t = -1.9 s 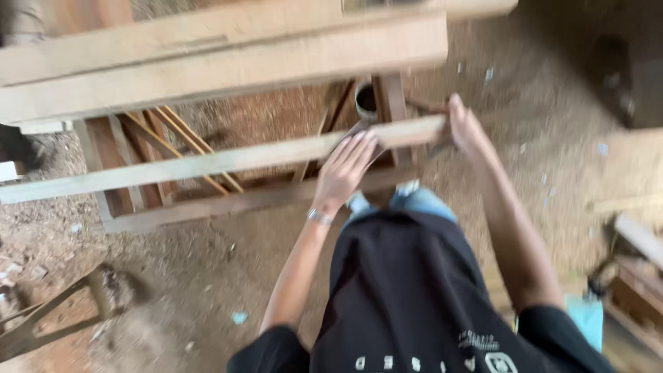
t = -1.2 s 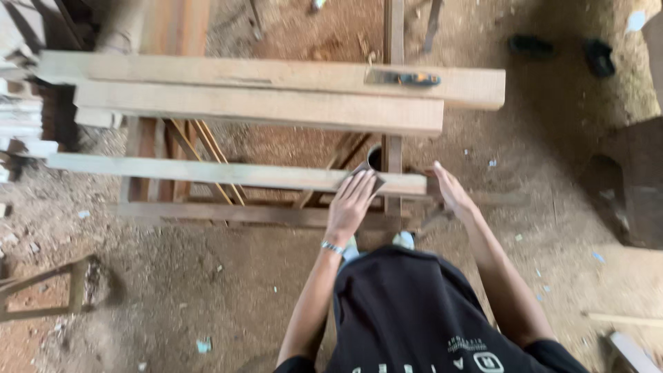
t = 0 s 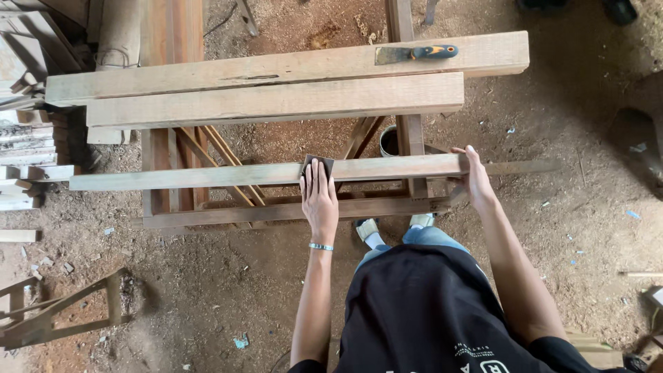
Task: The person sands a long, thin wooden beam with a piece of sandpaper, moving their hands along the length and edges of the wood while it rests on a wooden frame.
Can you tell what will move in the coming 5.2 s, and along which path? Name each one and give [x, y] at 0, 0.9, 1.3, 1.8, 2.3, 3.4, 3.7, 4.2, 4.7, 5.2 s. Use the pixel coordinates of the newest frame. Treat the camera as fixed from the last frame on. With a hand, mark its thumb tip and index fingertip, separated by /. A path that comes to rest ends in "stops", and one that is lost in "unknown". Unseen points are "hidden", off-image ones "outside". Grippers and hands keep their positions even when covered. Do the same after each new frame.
dark sandpaper piece: [318, 168] [444, 165] [322, 165] [432, 158] [458, 149] [446, 168] [446, 173] [440, 174] [437, 165] [439, 160]
long thin wooden beam: [269, 174] [302, 148] [312, 145] [327, 143] [336, 140] [301, 166] [295, 171] [295, 171] [295, 171] [298, 157]
left hand: [332, 179]/[321, 163] [444, 182]/[441, 161] [341, 169]/[328, 156] [434, 176]/[441, 154] [448, 167]/[463, 145] [459, 184]/[461, 159] [453, 185]/[459, 161] [455, 186]/[457, 160] [449, 179]/[454, 158] [445, 174]/[455, 155]
right hand: [470, 148]/[451, 150] [448, 148]/[429, 154] [452, 146]/[428, 151] [445, 142]/[429, 146] [449, 141]/[436, 142] [439, 157]/[428, 158] [463, 149]/[460, 153] unknown

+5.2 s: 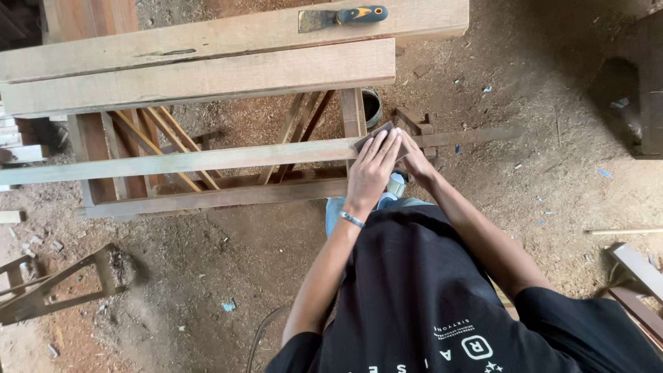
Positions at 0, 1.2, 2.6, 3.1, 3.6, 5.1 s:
dark sandpaper piece: [380, 142] [373, 153] [353, 128] [370, 130] [377, 127] [368, 154]
long thin wooden beam: [197, 161] [185, 163] [223, 139] [222, 142] [224, 145] [216, 161]
left hand: [388, 158]/[397, 136] [381, 169]/[395, 150] [364, 145]/[373, 124] [377, 144]/[384, 120] [389, 141]/[394, 118] [393, 167]/[382, 147]
right hand: [399, 131]/[385, 129] [403, 132]/[388, 133] [403, 115]/[383, 121] [400, 116]/[383, 115] [400, 126]/[387, 121] [395, 133]/[376, 138]

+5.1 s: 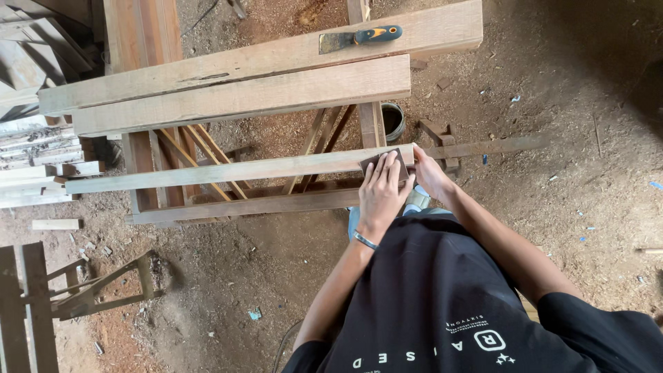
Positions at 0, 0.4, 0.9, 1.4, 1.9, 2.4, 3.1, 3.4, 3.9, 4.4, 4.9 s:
dark sandpaper piece: [383, 165] [390, 164] [388, 168] [398, 162] [359, 170] [373, 161] [348, 162] [317, 149] [258, 144] [233, 149] [238, 156]
long thin wooden beam: [241, 171] [245, 168] [245, 169] [250, 167] [252, 172] [244, 170] [216, 181] [213, 151] [250, 141] [220, 151] [252, 151]
left hand: [408, 178]/[397, 159] [412, 176]/[410, 152] [408, 185]/[411, 159] [423, 177]/[423, 155] [383, 182]/[384, 162] [399, 172]/[394, 149] [366, 181]/[367, 157] [336, 169]/[331, 146] [275, 154]/[270, 139] [253, 154]/[245, 138] [256, 164]/[249, 148]
right hand: [415, 145]/[396, 150] [417, 146]/[396, 151] [423, 146]/[402, 153] [421, 148]/[402, 151] [423, 147]/[408, 148] [407, 155]/[404, 144] [413, 136]/[409, 127] [391, 141]/[398, 124] [346, 142]/[369, 157] [331, 129]/[352, 136] [372, 120]/[396, 137]

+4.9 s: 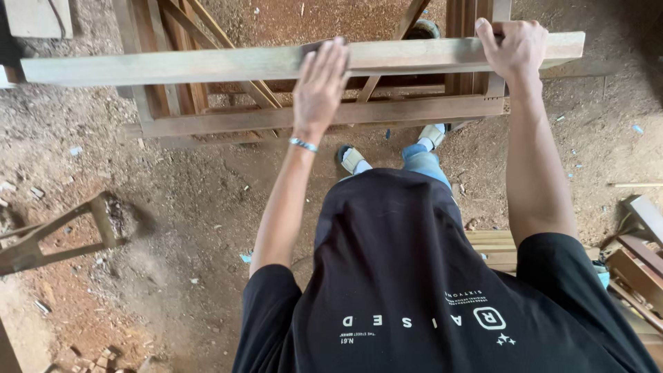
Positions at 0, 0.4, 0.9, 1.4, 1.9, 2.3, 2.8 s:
dark sandpaper piece: [324, 55] [303, 50] [305, 54] [303, 53] [456, 72] [449, 65] [452, 82]
long thin wooden beam: [298, 61] [307, 65] [307, 70] [304, 71] [310, 77] [368, 57] [351, 65]
left hand: [349, 68]/[344, 44] [326, 56]/[316, 33] [332, 62]/[322, 36] [330, 62]/[320, 36] [476, 87]/[474, 63] [464, 85]/[468, 64] [444, 76]/[436, 72]
right hand: [485, 29]/[504, 54] [482, 26]/[495, 51] [483, 29]/[491, 45] [483, 31]/[490, 52] [510, 19]/[486, 37] [575, 61]/[594, 36] [524, 74]/[544, 45]

